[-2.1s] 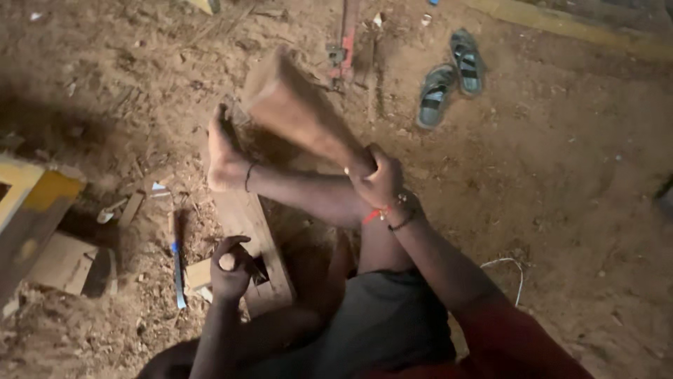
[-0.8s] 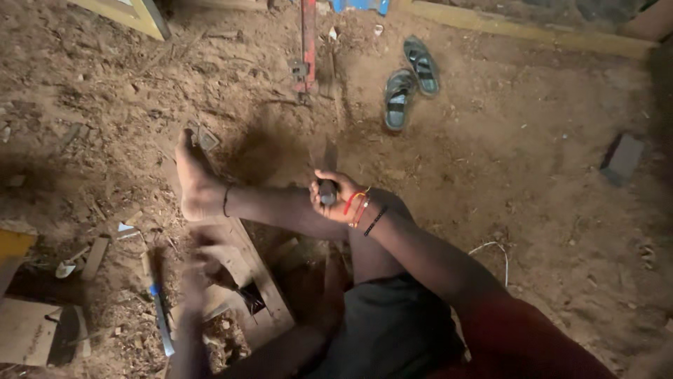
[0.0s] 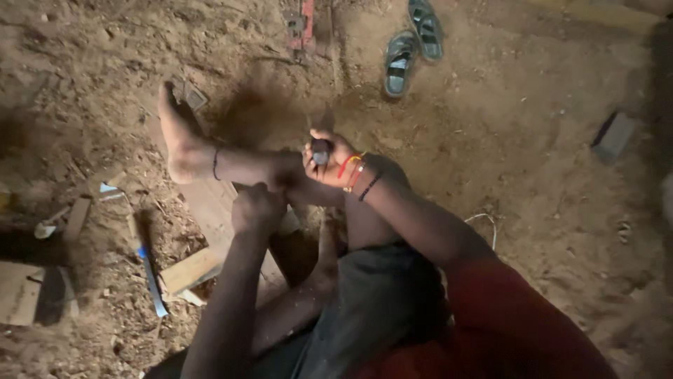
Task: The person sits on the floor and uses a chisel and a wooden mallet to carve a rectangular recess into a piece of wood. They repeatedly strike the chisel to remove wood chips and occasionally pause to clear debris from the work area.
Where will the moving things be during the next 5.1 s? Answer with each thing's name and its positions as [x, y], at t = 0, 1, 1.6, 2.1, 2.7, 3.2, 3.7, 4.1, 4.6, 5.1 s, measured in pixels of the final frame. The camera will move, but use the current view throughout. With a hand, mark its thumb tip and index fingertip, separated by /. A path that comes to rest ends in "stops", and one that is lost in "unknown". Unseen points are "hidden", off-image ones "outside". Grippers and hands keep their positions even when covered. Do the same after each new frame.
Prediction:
wooden mallet: [320, 137] [320, 130] [318, 134] [319, 130] [308, 137] [316, 129] [340, 119] [351, 98] [229, 187] [445, 3]
chisel with round wooden handle: [263, 205] [258, 194] [241, 205] [175, 253] [192, 250] [208, 245] [216, 245] [228, 243] [225, 229] [216, 244]
left hand: [279, 188]/[266, 193] [272, 176]/[264, 190] [253, 189]/[243, 187] [182, 233]/[182, 241] [201, 230]/[196, 243] [220, 227]/[213, 240] [230, 230]/[220, 241] [239, 231]/[231, 237] [237, 218]/[229, 218] [233, 234]/[227, 245]
right hand: [316, 131]/[314, 144] [318, 136]/[318, 145] [317, 127]/[318, 139] [331, 122]/[335, 136] [312, 153]/[311, 152] [303, 176]/[301, 152] [312, 171]/[313, 151] [335, 115]/[325, 113] [291, 172]/[290, 161] [341, 86]/[345, 89]

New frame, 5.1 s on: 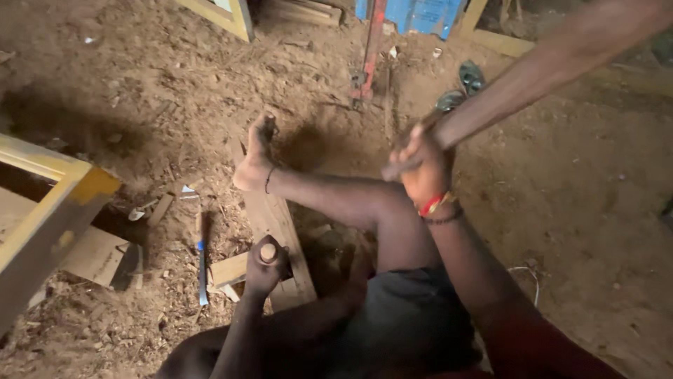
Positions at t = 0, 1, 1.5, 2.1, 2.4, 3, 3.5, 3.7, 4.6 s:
wooden mallet: [536, 76] [382, 114] [386, 140] [377, 157] [373, 161] [378, 156] [397, 197] [394, 201] [383, 178]
chisel with round wooden handle: [269, 255] [265, 257] [315, 250] [268, 257] [263, 255] [258, 257] [264, 259] [260, 260] [257, 255]
left hand: [286, 249]/[278, 258] [275, 245]/[277, 234] [329, 247]/[324, 237] [283, 252]/[277, 254] [278, 251]/[274, 253] [272, 254]/[272, 251] [274, 257]/[269, 252] [272, 251]/[269, 257] [272, 246]/[263, 253]
right hand: [421, 133]/[423, 136] [365, 185]/[371, 188] [372, 177]/[374, 182] [370, 179]/[373, 186] [370, 183]/[373, 186] [373, 178]/[374, 181] [393, 185]/[386, 186] [388, 187]/[382, 191] [370, 189]/[382, 170]

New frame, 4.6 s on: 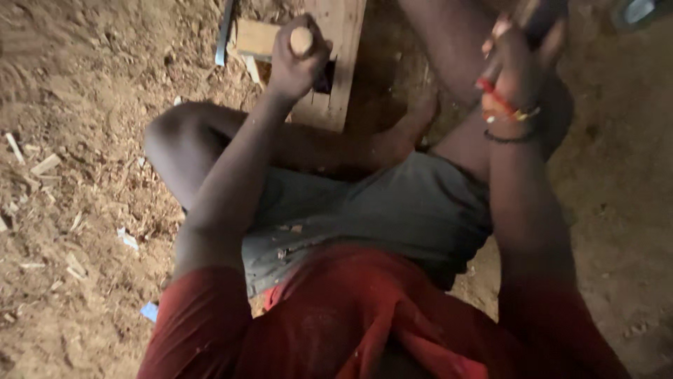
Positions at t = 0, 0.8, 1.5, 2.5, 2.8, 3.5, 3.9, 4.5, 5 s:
wooden mallet: [536, 19] outside outside outside outside outside outside outside [576, 5]
chisel with round wooden handle: [305, 48] [305, 42] [303, 48] [302, 47] [305, 56] [308, 36] [320, 51] stops
left hand: [328, 45]/[313, 49] [328, 46]/[317, 47] [323, 53]/[317, 54] [327, 55]/[315, 56] [323, 64]/[316, 63] [325, 52]/[319, 48] [336, 64]/[327, 62] [330, 62]/[323, 56] outside
right hand: [504, 28]/[544, 3] outside outside [467, 35]/[496, 14] outside [449, 41]/[473, 16] outside [447, 60]/[461, 61] [538, 36]/[528, 44]

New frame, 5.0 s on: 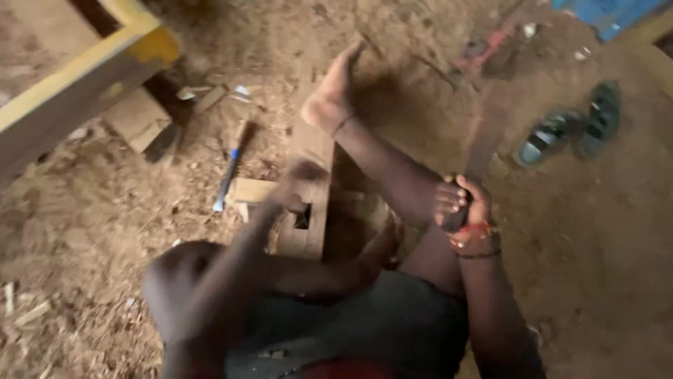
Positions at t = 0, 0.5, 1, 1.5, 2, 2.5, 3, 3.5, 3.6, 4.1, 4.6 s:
wooden mallet: [478, 153] [453, 137] [448, 151] [439, 157] [437, 149] [431, 143] [421, 147] [415, 148] [416, 146] [414, 143] [444, 149]
chisel with round wooden handle: [305, 184] [276, 166] [322, 179] [138, 154] [314, 179] [331, 195] [321, 199] [319, 198] [316, 193] [309, 202] [329, 200]
left hand: [293, 155]/[305, 145] [275, 151]/[285, 150] [341, 171]/[339, 144] [121, 160]/[145, 147] [314, 170]/[332, 175] [341, 187]/[341, 179] [332, 195]/[331, 190] [335, 203]/[328, 194] [332, 201]/[328, 191] [325, 209]/[318, 194] [345, 199]/[340, 194]
right hand: [461, 171]/[456, 176] [443, 174]/[436, 177] [437, 172]/[436, 177] [439, 178]/[434, 181] [437, 169]/[434, 173] [432, 165]/[428, 173] [423, 166]/[419, 171] [417, 162]/[418, 171] [418, 160]/[409, 167] [399, 157]/[397, 167] [448, 173]/[436, 179]

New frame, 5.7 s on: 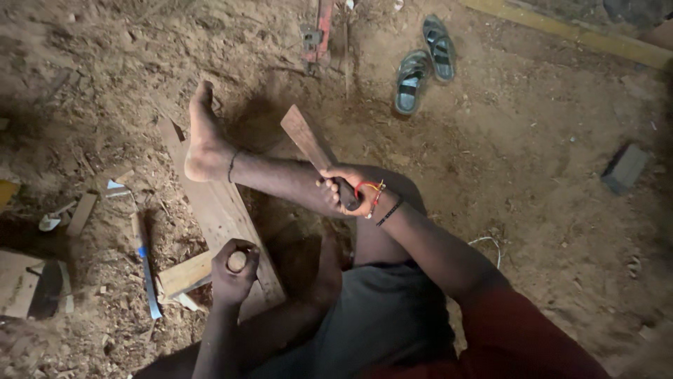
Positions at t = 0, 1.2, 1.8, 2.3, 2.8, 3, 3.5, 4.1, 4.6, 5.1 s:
wooden mallet: [317, 154] [318, 152] [318, 155] [395, 144] [360, 131] [362, 138] [375, 149] [340, 146] [329, 152] [315, 153]
chisel with round wooden handle: [238, 262] [235, 260] [269, 239] [252, 236] [223, 282] [224, 261] [225, 262] [229, 256] stops
left hand: [256, 250]/[254, 251] [248, 266]/[226, 224] [277, 237]/[275, 216] [266, 228]/[269, 213] [235, 273]/[239, 266] [223, 242]/[229, 242] [209, 247]/[228, 241] [217, 244]/[232, 241] [222, 240]/[234, 240] [226, 243]/[232, 242]
right hand: [324, 172]/[322, 181] [324, 171]/[321, 180] [326, 173]/[322, 182] [385, 130]/[385, 135] [361, 130]/[358, 143] [364, 130]/[364, 143] [374, 126]/[375, 139] [338, 143]/[342, 152] [336, 147]/[328, 156] [338, 145]/[332, 151]

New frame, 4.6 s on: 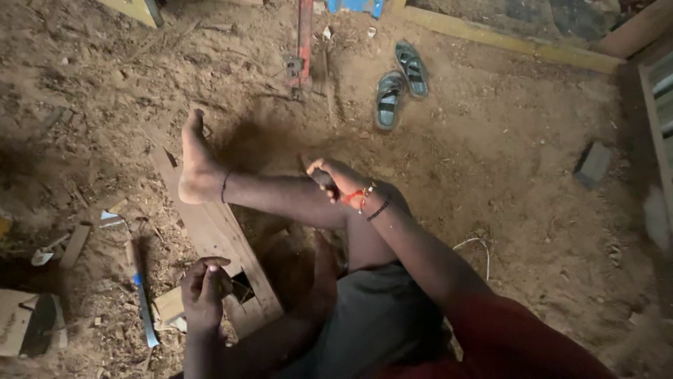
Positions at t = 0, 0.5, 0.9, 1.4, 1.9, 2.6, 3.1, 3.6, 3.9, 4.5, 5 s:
wooden mallet: [313, 171] [300, 172] [310, 158] [301, 166] [301, 170] [302, 172] [300, 174] [300, 173] [286, 138] [276, 165] [345, 135]
chisel with round wooden handle: [224, 279] [224, 284] [225, 281] [225, 285] [221, 284] [220, 283] [247, 279] [256, 278] [221, 274] [210, 275] [216, 270]
left hand: [214, 266]/[226, 264] [218, 268]/[224, 267] [221, 268]/[225, 265] [222, 272]/[225, 272] [216, 271]/[220, 272] [214, 270]/[222, 270] [255, 267]/[264, 270] [275, 265]/[262, 263] [236, 258]/[231, 258] [225, 259]/[224, 268] [232, 258]/[228, 265]
right hand: [319, 165]/[313, 174] [321, 163]/[316, 170] [314, 171]/[311, 174] [314, 178]/[307, 181] [314, 173]/[308, 177] [312, 170]/[309, 175] [315, 171]/[306, 175] [319, 173]/[306, 161] [319, 181]/[319, 138] [297, 210]/[303, 209] [320, 189]/[321, 186]

